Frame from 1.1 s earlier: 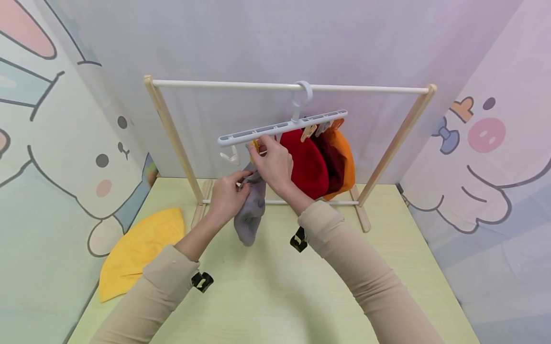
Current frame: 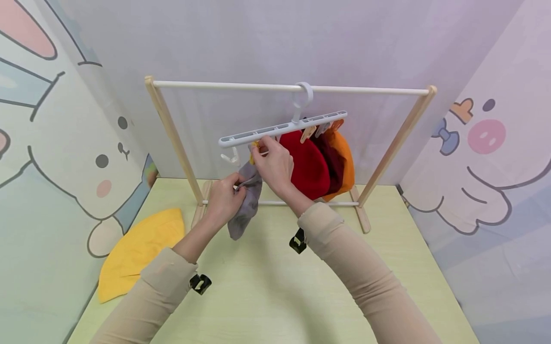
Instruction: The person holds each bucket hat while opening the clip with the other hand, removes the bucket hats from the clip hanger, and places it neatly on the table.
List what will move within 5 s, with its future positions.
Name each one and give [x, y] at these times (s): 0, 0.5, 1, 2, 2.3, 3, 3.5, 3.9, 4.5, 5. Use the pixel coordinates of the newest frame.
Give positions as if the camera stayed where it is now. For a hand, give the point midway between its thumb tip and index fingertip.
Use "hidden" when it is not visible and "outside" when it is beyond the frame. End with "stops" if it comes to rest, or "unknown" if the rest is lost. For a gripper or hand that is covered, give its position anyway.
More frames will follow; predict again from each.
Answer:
gray bucket hat: [245, 204] [242, 212] [234, 218] [220, 225] [210, 227] [189, 232] [184, 243] [189, 247] [199, 250] [205, 253]
left hand: [242, 186] [239, 191] [233, 194] [218, 197] [208, 198] [187, 200] [183, 209] [191, 210] [205, 212] [219, 215]

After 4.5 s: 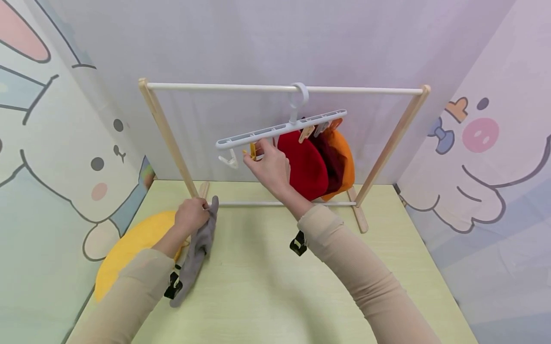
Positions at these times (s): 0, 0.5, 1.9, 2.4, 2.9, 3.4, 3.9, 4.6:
gray bucket hat: [196, 252] [202, 255] [214, 251] stops
left hand: [202, 213] [217, 217] [239, 237] [238, 240] [238, 240] [237, 241] [236, 242] [239, 238]
right hand: [248, 151] [248, 151] [249, 151] [251, 148] [249, 145] [248, 142] stops

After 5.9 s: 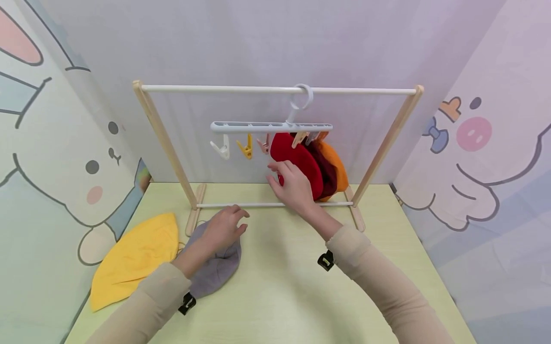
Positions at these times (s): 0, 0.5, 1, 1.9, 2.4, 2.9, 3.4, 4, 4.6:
red bucket hat: [300, 162] [300, 162] [292, 170] [295, 171] [295, 171] [294, 172] [295, 176] [296, 180] [291, 187]
left hand: [245, 224] [243, 211] [247, 202] [258, 189] [264, 184] [271, 178] [281, 173] [292, 165] [298, 154]
right hand: [268, 172] [281, 176] [300, 170] [315, 167] [313, 170] [315, 171] [314, 174] [308, 178] [303, 183]

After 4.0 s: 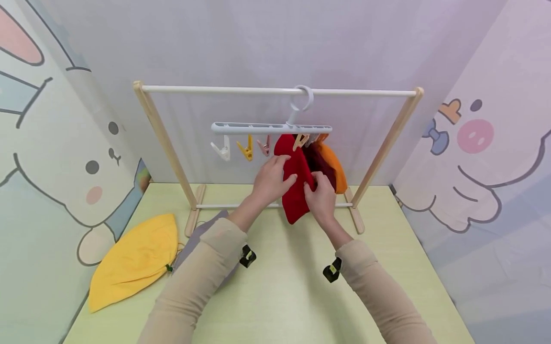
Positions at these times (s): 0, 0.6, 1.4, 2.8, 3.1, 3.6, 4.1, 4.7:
red bucket hat: [296, 182] [292, 189] [289, 197] [288, 204] [289, 205] [289, 206] [291, 206] [288, 210]
pale blue clip hanger: [276, 129] [275, 128] [274, 127] [274, 125] [273, 125] [271, 124] [267, 123] [260, 122]
left hand: [293, 166] [298, 155] [300, 149] [303, 149] [305, 149] [301, 151] [296, 150] [287, 150]
right hand: [309, 179] [303, 184] [298, 191] [294, 198] [294, 199] [295, 200] [296, 197] [295, 195]

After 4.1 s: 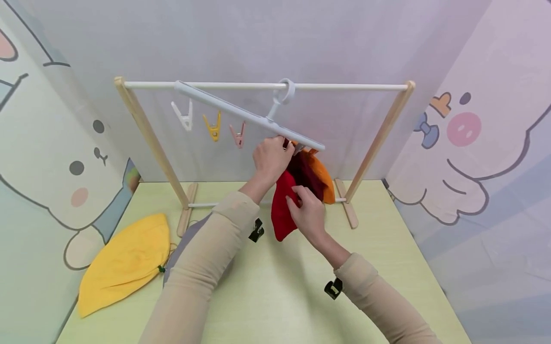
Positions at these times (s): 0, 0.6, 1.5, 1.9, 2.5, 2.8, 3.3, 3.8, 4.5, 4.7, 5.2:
red bucket hat: [283, 204] [280, 208] [277, 226] [274, 236] [267, 248] [268, 249] [269, 248] [269, 248] [265, 251] stops
pale blue clip hanger: [257, 119] [251, 119] stops
left hand: [288, 147] [279, 147] [271, 146] [272, 146] [274, 146] [275, 146] stops
right hand: [289, 195] [288, 192] [284, 200] [278, 207] [269, 219] [272, 219] [280, 220] [285, 223] [287, 230] stops

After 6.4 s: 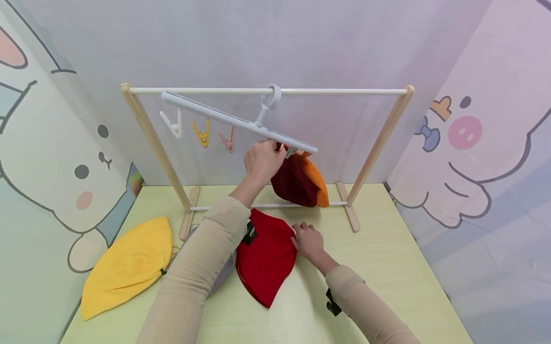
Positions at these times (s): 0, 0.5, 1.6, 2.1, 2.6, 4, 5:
right hand: [293, 235] [293, 231] [294, 211] [299, 201] [306, 192] [306, 192] [314, 189]

